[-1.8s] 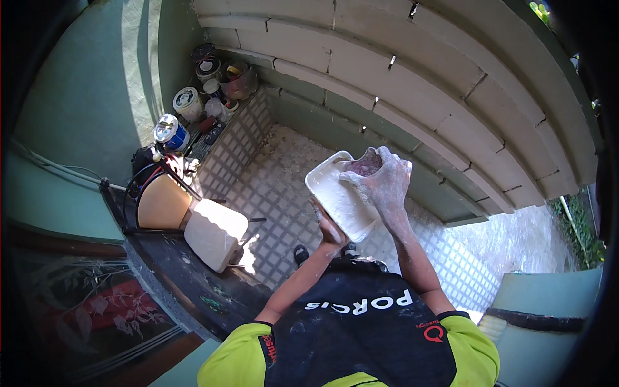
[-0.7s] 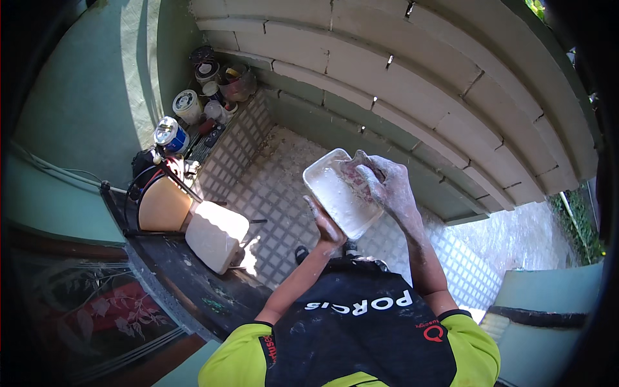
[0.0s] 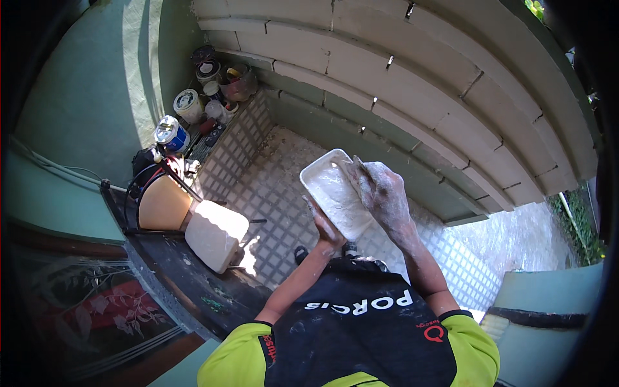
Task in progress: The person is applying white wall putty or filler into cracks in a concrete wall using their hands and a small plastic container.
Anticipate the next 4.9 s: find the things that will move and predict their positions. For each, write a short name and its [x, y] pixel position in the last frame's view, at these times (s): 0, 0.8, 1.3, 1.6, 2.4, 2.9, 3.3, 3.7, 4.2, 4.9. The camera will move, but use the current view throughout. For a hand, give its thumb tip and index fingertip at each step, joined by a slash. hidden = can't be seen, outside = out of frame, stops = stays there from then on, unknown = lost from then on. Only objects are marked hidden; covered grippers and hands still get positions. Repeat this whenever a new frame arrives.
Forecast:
red putty scraper: [356, 178] [351, 180] [354, 180] [357, 179] [362, 173] [341, 185] [345, 187] [352, 180] [351, 180] [353, 186]
right hand: [361, 177]/[360, 168] [351, 180]/[350, 175] [354, 181]/[354, 176] [356, 184]/[354, 177] [362, 177]/[362, 165] [342, 191]/[339, 178] [342, 196]/[341, 184] [353, 182]/[353, 173] [352, 185]/[351, 177] [350, 196]/[348, 181]

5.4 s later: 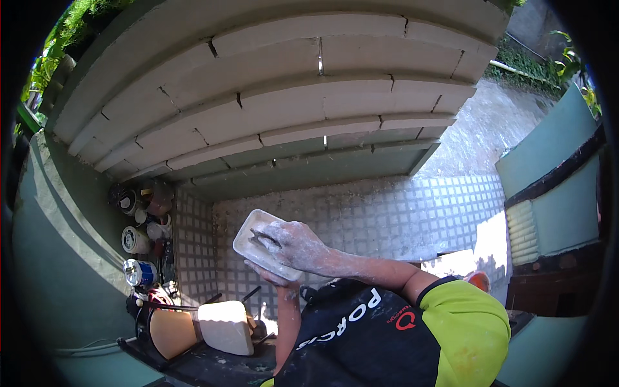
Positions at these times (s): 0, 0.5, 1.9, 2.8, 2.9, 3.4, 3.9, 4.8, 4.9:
white plastic putty container: [267, 246] hidden [270, 228] [277, 222] [277, 221] [286, 212] stops
red putty scraper: [261, 237] [270, 223] [280, 215] [286, 201] [287, 201] [289, 191] [283, 185] [271, 196] [283, 187]
right hand: [267, 249]/[259, 237] [301, 218]/[282, 209] [275, 222]/[276, 210] [279, 207]/[285, 206] [281, 205]/[287, 205] [292, 201]/[293, 190] [283, 191]/[283, 184] [275, 197]/[278, 193] [283, 191]/[286, 185]

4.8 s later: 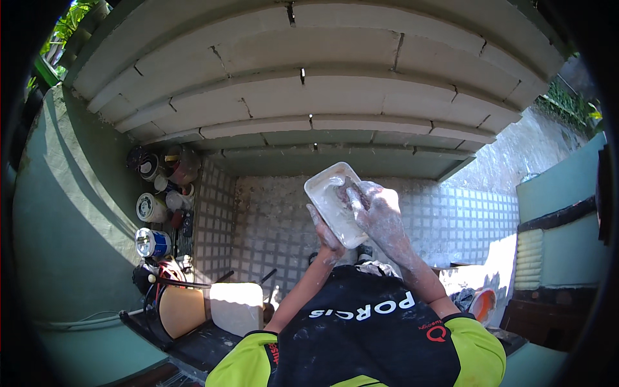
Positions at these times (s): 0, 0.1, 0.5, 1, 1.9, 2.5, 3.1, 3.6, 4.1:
red putty scraper: [348, 192] [363, 185] [350, 195] [347, 191] [342, 192] [352, 189] [347, 192] [360, 192] [367, 188]
left hand: [306, 207]/[331, 189] [307, 206]/[332, 188] [313, 205]/[339, 187] [317, 202]/[339, 184] [314, 202]/[334, 187] [312, 206]/[334, 187] [311, 208]/[337, 189] [313, 204]/[336, 188] [318, 202]/[344, 186]
right hand: [353, 194]/[355, 189] [364, 189]/[366, 183] [357, 199]/[361, 196] [354, 204]/[354, 187] [346, 199]/[352, 187] [354, 203]/[356, 185] [351, 206]/[352, 190] [357, 195]/[361, 186] [383, 171]/[381, 175]

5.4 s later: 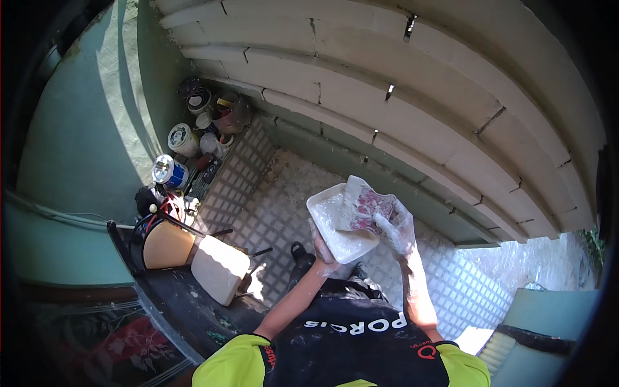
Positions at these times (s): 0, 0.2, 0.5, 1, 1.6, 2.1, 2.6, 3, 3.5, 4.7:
white plastic putty container: [340, 224] [308, 207] [277, 191] [257, 153] [253, 113] [254, 101] [255, 99] [259, 99] [264, 104] [269, 122]
red putty scraper: [364, 207] [330, 192] [304, 179] [337, 108] [330, 56] [348, 58] [363, 60] [378, 68] [365, 84] [379, 69]
left hand: [312, 217]/[337, 203] [278, 202]/[308, 190] [254, 181]/[283, 173] [233, 146]/[257, 139] [238, 96]/[264, 103] [251, 81]/[272, 98] [254, 79]/[273, 96] [252, 79]/[276, 97] [257, 85]/[281, 99] [256, 104]/[281, 112]
right hand: [374, 216]/[375, 202] [338, 201]/[343, 187] [309, 189]/[314, 177] [336, 116]/[349, 111] [321, 64]/[337, 51] [333, 67]/[346, 61] [343, 70]/[359, 58] [357, 78]/[372, 67] [361, 82]/[367, 82] [365, 85]/[377, 71]

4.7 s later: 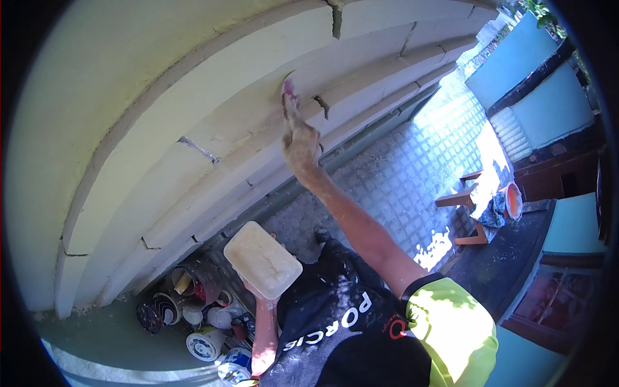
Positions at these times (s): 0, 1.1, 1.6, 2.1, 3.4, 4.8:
white plastic putty container: [263, 260] [269, 253] [259, 261] [249, 268] [220, 258] [236, 264]
red putty scraper: [288, 95] [347, 58] [313, 78] [284, 99] [279, 109] [299, 90]
right hand: [293, 125]/[291, 99] [338, 87]/[343, 59] [306, 121]/[304, 84] [282, 134]/[275, 101] [290, 106]/[287, 103] [289, 130]/[292, 103]

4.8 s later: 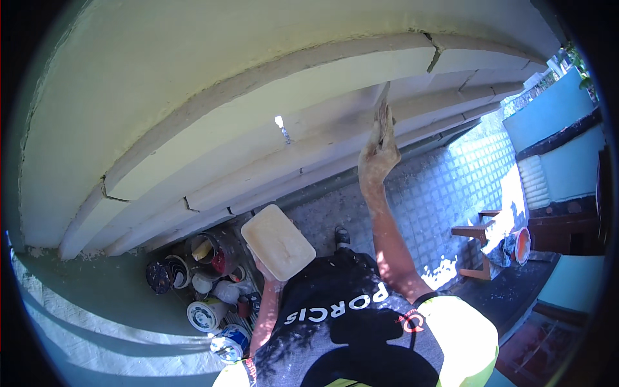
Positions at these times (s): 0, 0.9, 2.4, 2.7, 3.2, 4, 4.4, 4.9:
white plastic putty container: [278, 242] [274, 239] [262, 243] [263, 241] [269, 238] [288, 237] [298, 237] [305, 243]
red putty scraper: [383, 103] [332, 125] [352, 117] [278, 146] [336, 118] [446, 93] [425, 94] [440, 90]
left hand: [249, 244]/[274, 220] [243, 239]/[267, 220] [233, 242]/[259, 223] [234, 239]/[261, 220] [237, 237]/[266, 216] [258, 235]/[283, 214] [268, 236]/[291, 214] [273, 245]/[297, 219]
right hand: [365, 134]/[376, 112] [337, 145]/[341, 127] [336, 138]/[342, 121] [300, 160]/[299, 142] [340, 133]/[345, 117] [430, 109]/[434, 97] [426, 110]/[431, 98] [443, 109]/[446, 97]

